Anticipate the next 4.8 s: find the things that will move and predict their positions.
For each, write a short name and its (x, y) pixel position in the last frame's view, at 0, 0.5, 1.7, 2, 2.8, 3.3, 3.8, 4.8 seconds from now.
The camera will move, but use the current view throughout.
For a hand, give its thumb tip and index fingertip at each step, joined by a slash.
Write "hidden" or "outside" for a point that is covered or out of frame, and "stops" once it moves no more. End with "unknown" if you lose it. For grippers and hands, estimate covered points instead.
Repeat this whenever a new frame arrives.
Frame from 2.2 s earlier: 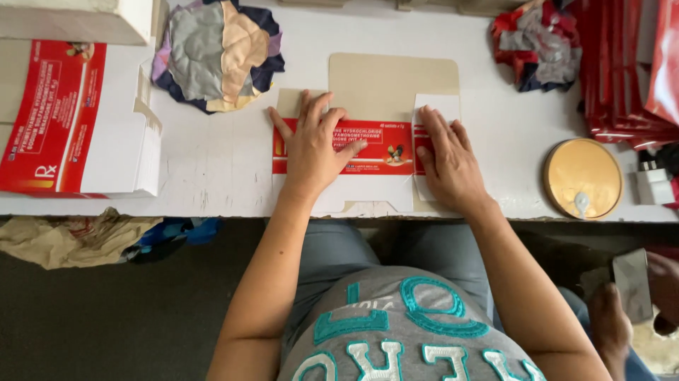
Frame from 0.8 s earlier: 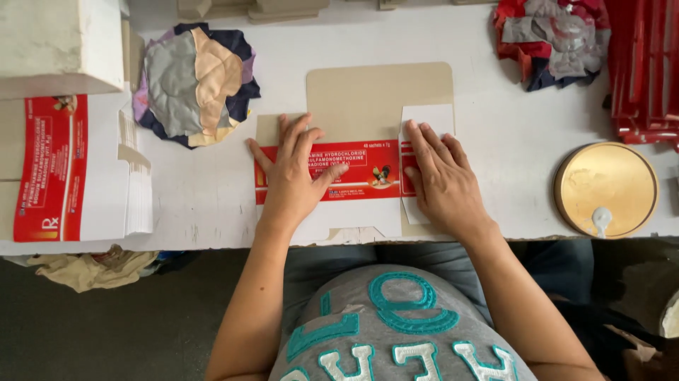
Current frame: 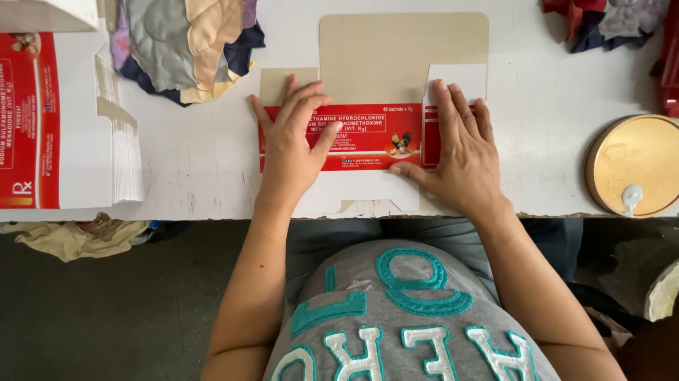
grey, peach and navy patchwork cloth pad: (186, 40) (186, 40) (368, 147) (367, 170) (177, 45) stops
flat red and white medicine carton: (373, 129) (376, 127) (389, 128) (385, 127) (386, 124) (381, 128) (381, 141) hidden
left hand: (337, 124)/(329, 106) (340, 124)/(331, 103) (419, 149)/(427, 107) (418, 178)/(424, 146) (323, 117)/(320, 70) (351, 130)/(315, 79) (257, 125)/(217, 80) (329, 120)/(315, 98)
right hand: (389, 174)/(443, 86) (389, 172)/(445, 83) (440, 147)/(458, 86) (443, 140)/(461, 83) (399, 159)/(458, 79) (411, 132)/(466, 45) unknown

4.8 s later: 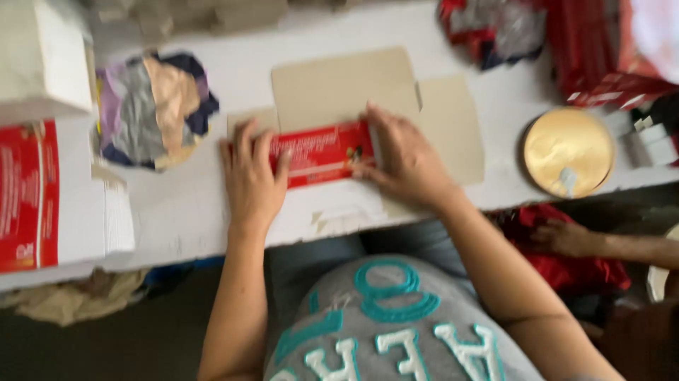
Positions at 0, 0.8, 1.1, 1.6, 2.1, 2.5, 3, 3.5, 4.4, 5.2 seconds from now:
flat red and white medicine carton: (331, 146) (339, 144) (341, 144) (334, 153) (321, 148) (326, 149) (323, 153) (320, 160) (325, 165) (325, 164)
left hand: (288, 154)/(273, 137) (299, 159)/(277, 114) (325, 144)/(321, 112) (333, 146)/(324, 130) (336, 140)/(332, 127) (332, 146)/(329, 134) (334, 144)/(327, 128) (353, 151)/(328, 125) (352, 150)/(343, 134) (352, 150)/(343, 134)
right hand: (356, 177)/(371, 107) (351, 177)/(372, 111) (352, 175)/(371, 110) (419, 122)/(436, 61) (521, 208)/(555, 183) (532, 205)/(558, 182) (470, 177)/(497, 161) (380, 149)/(368, 127) (382, 157)/(363, 139) (387, 167)/(364, 146)

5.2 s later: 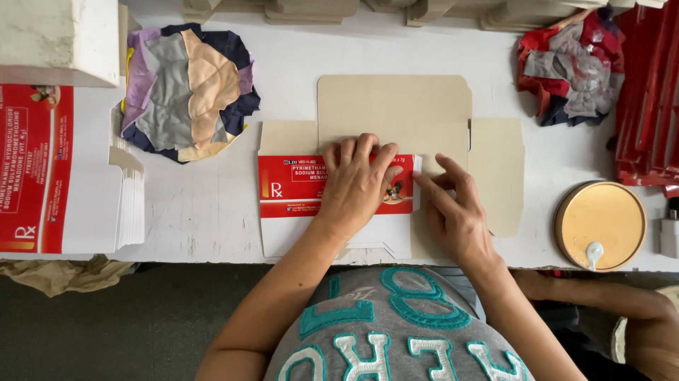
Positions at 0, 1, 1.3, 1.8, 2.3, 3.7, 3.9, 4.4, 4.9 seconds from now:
grey, peach and navy patchwork cloth pad: (189, 92) (189, 92) (189, 92) (189, 92) (189, 92) (189, 92) (189, 92) (366, 178) (368, 193)
left hand: (400, 169)/(393, 150) (396, 165)/(391, 150) (402, 172)/(390, 152) (403, 172)/(391, 150) (403, 174)/(393, 152) (352, 179)/(319, 123) (311, 148)/(283, 92) (392, 164)/(403, 140) (407, 191)/(406, 181)
right hand: (435, 196)/(418, 172) (507, 191)/(541, 166) (506, 186)/(542, 159) (497, 185)/(542, 157) (514, 181)/(562, 149) (412, 188)/(438, 134) (422, 178)/(442, 133) (428, 181)/(446, 134) (438, 185)/(445, 134)

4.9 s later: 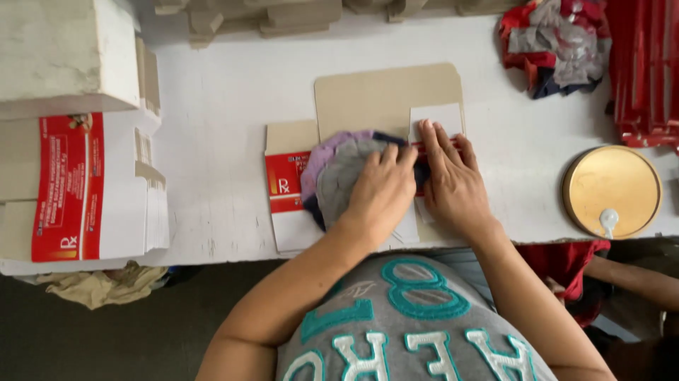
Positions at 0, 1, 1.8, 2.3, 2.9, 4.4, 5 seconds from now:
grey, peach and navy patchwork cloth pad: (361, 186) (215, 110) stops
left hand: (401, 182)/(400, 174) (330, 158)/(314, 129) (336, 170)/(311, 122) (244, 158)/(233, 124) (317, 164)/(302, 139) (392, 150)/(381, 136) (396, 148)/(385, 136)
right hand: (430, 174)/(430, 124) (389, 199)/(432, 119) (410, 149)/(450, 74) unknown

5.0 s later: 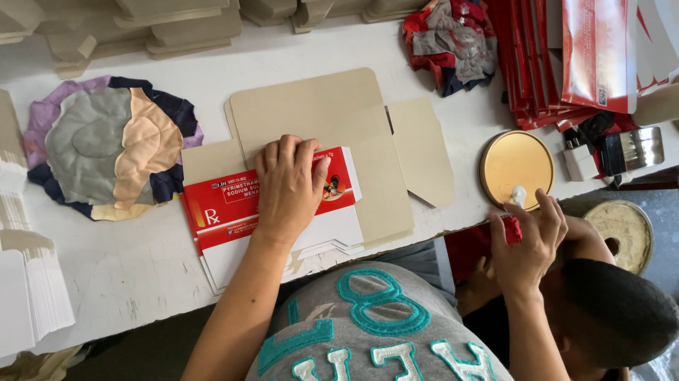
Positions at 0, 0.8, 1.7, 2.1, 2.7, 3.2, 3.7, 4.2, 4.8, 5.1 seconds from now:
left hand: (329, 159)/(316, 148) (328, 162)/(316, 148) (330, 159)/(317, 148) (330, 159)/(318, 149) (327, 161)/(317, 151) (324, 163)/(319, 156) (283, 175)/(273, 162) (280, 186)/(248, 166) (273, 186)/(239, 169) (278, 191)/(241, 170)
right hand: (493, 217)/(511, 206) (362, 171)/(342, 150) (356, 187)/(344, 160) (369, 229)/(358, 203) (432, 179)/(461, 141) (418, 177)/(441, 122) (356, 177)/(355, 134) (334, 221)/(356, 131) (339, 226)/(359, 133) (338, 227)/(357, 134)

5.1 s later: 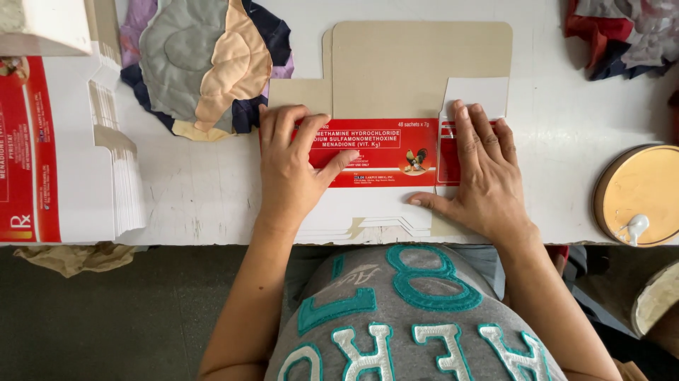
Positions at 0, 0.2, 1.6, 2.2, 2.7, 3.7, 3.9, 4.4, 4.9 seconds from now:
flat red and white medicine carton: (386, 146) (387, 149) (423, 153) (391, 145) (386, 139) (387, 134) (390, 140) hidden hidden
left hand: (357, 154)/(324, 122) (359, 157)/(325, 101) (278, 166)/(263, 145) (316, 132)/(314, 95) (339, 131)/(322, 117) (343, 131)/(311, 79) (344, 134)/(301, 73) (312, 125)/(296, 91) (347, 135)/(324, 109)
right hand: (408, 208)/(466, 109) (415, 198)/(460, 114) (517, 179)/(623, 116) (473, 148)/(554, 89) (414, 176)/(496, 95) outside outside (445, 208)/(461, 172) (424, 179)/(482, 97)

